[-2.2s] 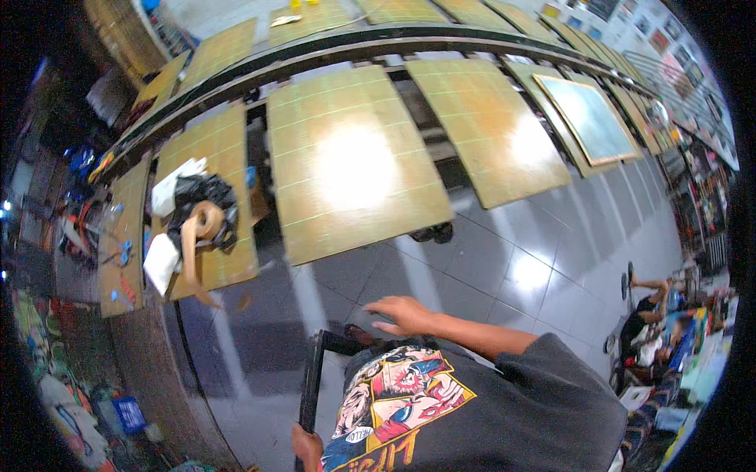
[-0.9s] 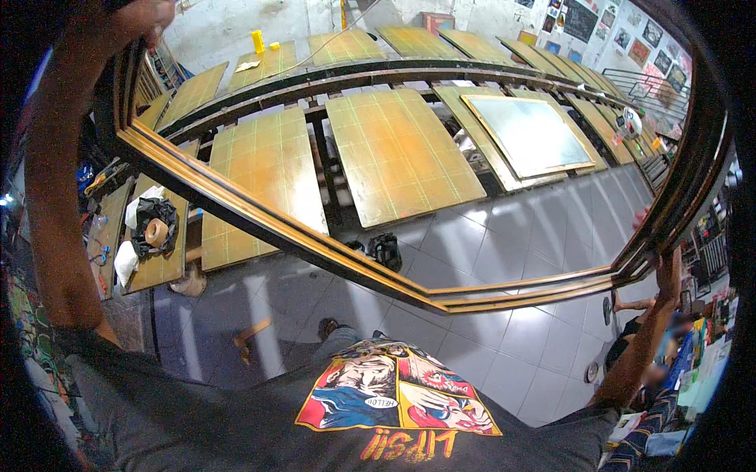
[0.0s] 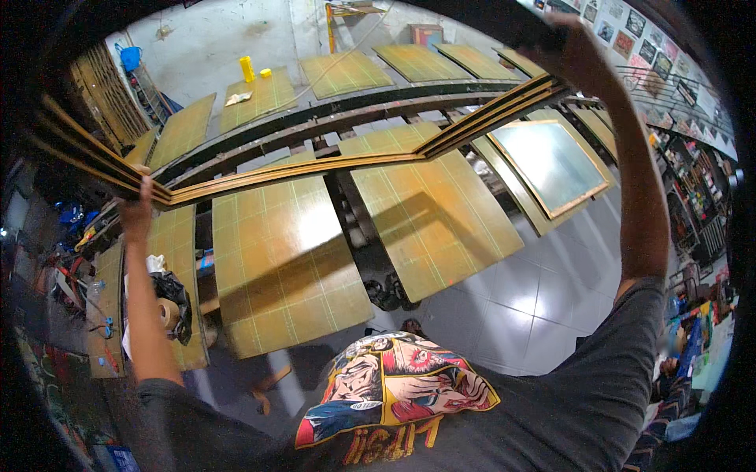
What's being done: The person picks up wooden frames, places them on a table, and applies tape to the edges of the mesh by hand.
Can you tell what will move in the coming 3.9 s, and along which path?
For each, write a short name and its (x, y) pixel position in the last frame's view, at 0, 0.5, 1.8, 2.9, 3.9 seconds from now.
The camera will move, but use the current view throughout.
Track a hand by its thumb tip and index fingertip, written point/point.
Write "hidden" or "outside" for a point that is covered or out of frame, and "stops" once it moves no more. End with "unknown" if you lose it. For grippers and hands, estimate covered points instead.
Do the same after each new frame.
wooden frame: (319, 83) (356, 246) (350, 232) (367, 224) (377, 228)
pair of wooden frames: (319, 90) (355, 258) (334, 272) (83, 243) (154, 219)
left hand: (143, 180)/(141, 175) (229, 253)/(212, 244) (203, 339)/(213, 337) (62, 333)/(61, 324) (143, 258)/(152, 257)
right hand: (528, 57)/(525, 38) (488, 242)/(484, 225) (480, 286)/(477, 265) (455, 287)/(453, 273) (466, 388)/(475, 369)

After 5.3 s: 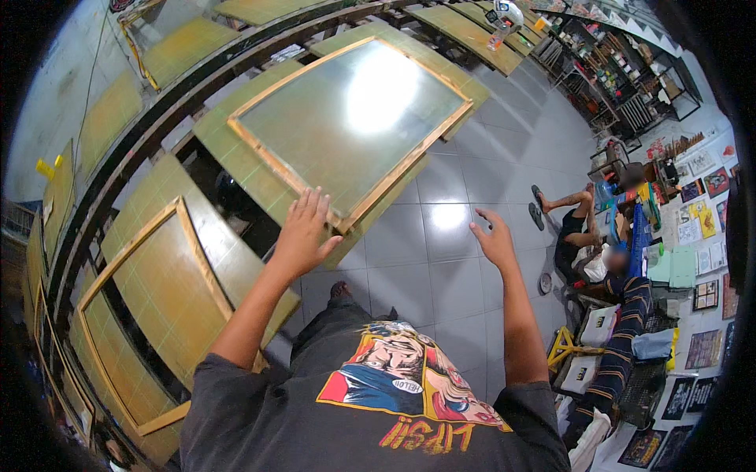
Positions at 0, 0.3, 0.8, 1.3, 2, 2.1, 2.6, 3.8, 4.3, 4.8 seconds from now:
translucent sheet: (352, 127) (352, 127) (365, 115) (356, 118) (343, 136) (352, 120) (367, 117) (353, 119) (363, 119) (363, 121)
left hand: (336, 238)/(327, 196) (375, 187)/(364, 151) (300, 181)/(262, 182) (317, 189)/(265, 205) unknown
right hand: (473, 224)/(479, 209) (481, 152)/(485, 142) (435, 84)/(437, 78) (427, 81)/(433, 70) (431, 86)/(435, 77) (432, 85)/(436, 75) (455, 89)/(452, 89) (453, 88)/(455, 90) (449, 92)/(450, 91) (448, 93)/(450, 91)

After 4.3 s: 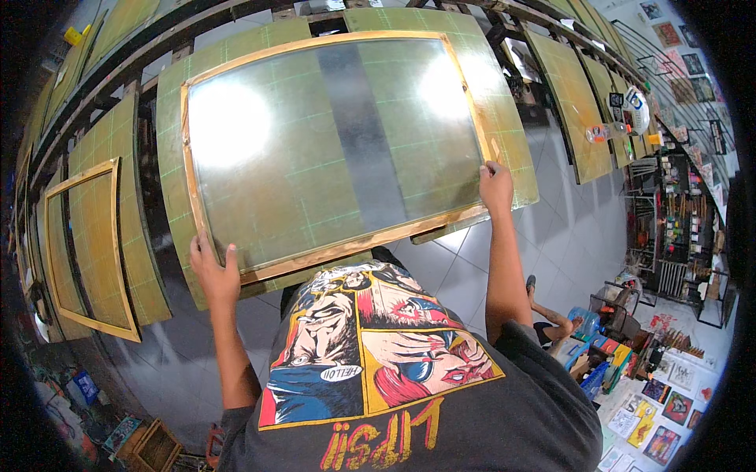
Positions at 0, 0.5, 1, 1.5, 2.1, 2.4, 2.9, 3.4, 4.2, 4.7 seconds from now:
left hand: (227, 247)/(202, 231) (239, 247)/(210, 226) (249, 255)/(209, 225) (241, 276)/(201, 230) (199, 286)/(176, 264) (173, 315)/(159, 297) (253, 294)/(236, 249) (294, 286)/(265, 226) (215, 268)/(208, 242) (234, 290)/(221, 253)
right hand: (483, 168)/(488, 165) (482, 168)/(488, 165) (492, 167)/(493, 163) (496, 197)/(508, 180) (437, 204)/(449, 181) (355, 253)/(358, 242) (365, 276)/(384, 241) (333, 269)/(341, 217) (338, 267)/(342, 219) (314, 271)/(318, 228)

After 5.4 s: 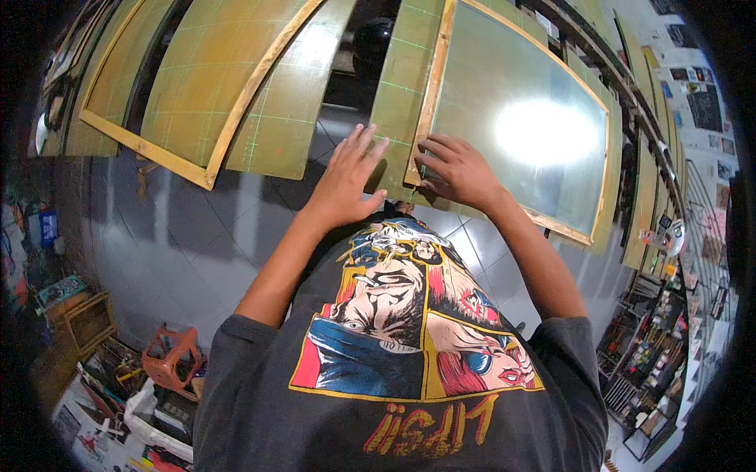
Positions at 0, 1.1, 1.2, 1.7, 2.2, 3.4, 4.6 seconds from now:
translucent sheet: (520, 118) (520, 118) (520, 118) (520, 118) (520, 118) (523, 134) (517, 135)
left hand: (380, 191)/(385, 138) (386, 184)/(392, 140) (410, 174)/(422, 136) (444, 155)/(459, 126) (440, 157)/(456, 128) (426, 137)/(428, 106) (456, 118)/(459, 123)
right hand: (429, 183)/(421, 156) (439, 181)/(436, 141) (454, 166)/(471, 123) (453, 163)/(478, 126) (476, 213)/(458, 209) (445, 196)/(434, 197) (457, 201)/(445, 200)

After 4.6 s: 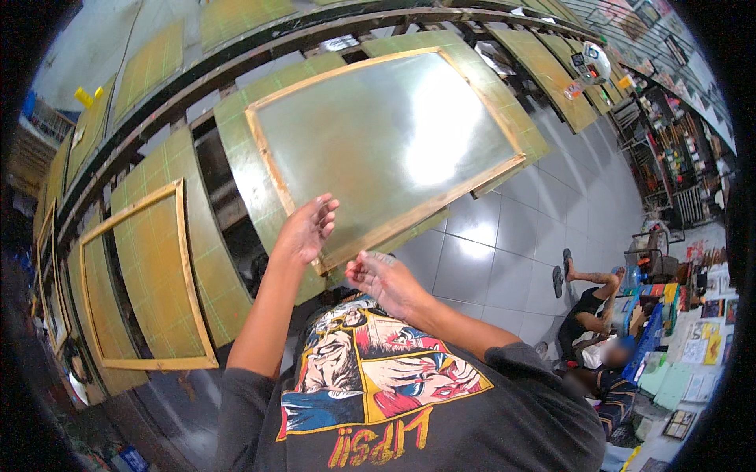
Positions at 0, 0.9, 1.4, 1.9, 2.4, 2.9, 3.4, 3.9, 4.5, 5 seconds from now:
translucent sheet: (384, 153) (387, 161) (386, 155) (390, 150) (307, 162) (185, 281) (132, 283) (111, 271) (119, 260) (118, 262)
left hand: (319, 198)/(327, 197) (264, 222)/(271, 222) (268, 237)/(273, 238) (282, 245)/(280, 245) (200, 295)/(204, 291) (126, 377)/(127, 376) (84, 342)/(84, 345) (69, 292)/(68, 294) (75, 285)/(74, 288) (70, 279)/(69, 283)
right hand: (363, 254)/(356, 261) (573, 149)/(551, 147) (485, 102)/(485, 115) (481, 107)/(478, 108) (476, 119)/(476, 115) (372, 212)/(374, 198) (240, 251)/(244, 239) (171, 267)/(178, 259) (175, 265)/(181, 260) (169, 261)/(171, 262)

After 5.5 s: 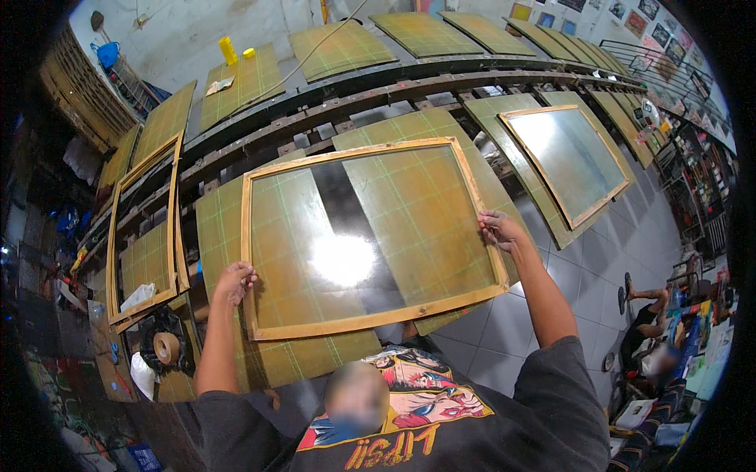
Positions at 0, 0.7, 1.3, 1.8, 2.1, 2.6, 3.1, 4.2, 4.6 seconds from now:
translucent sheet: (366, 236) (369, 234) (370, 238) (369, 238) (364, 236) (365, 235) (359, 237) (379, 226) (379, 226)
left hand: (249, 266)/(248, 267) (253, 266)/(251, 268) (250, 267)/(250, 269) (253, 267)/(251, 270) (259, 266)/(256, 270) (228, 265)/(206, 253) (268, 314)/(258, 303) (444, 295)/(437, 276) (551, 247)/(547, 231)
right hand: (483, 217)/(481, 213) (490, 213)/(486, 213) (497, 282)/(513, 254) (488, 294)/(508, 259) (492, 294)/(510, 260) (496, 294)/(511, 259) (500, 290)/(514, 256) (553, 292)/(558, 282) (592, 275)/(595, 268)

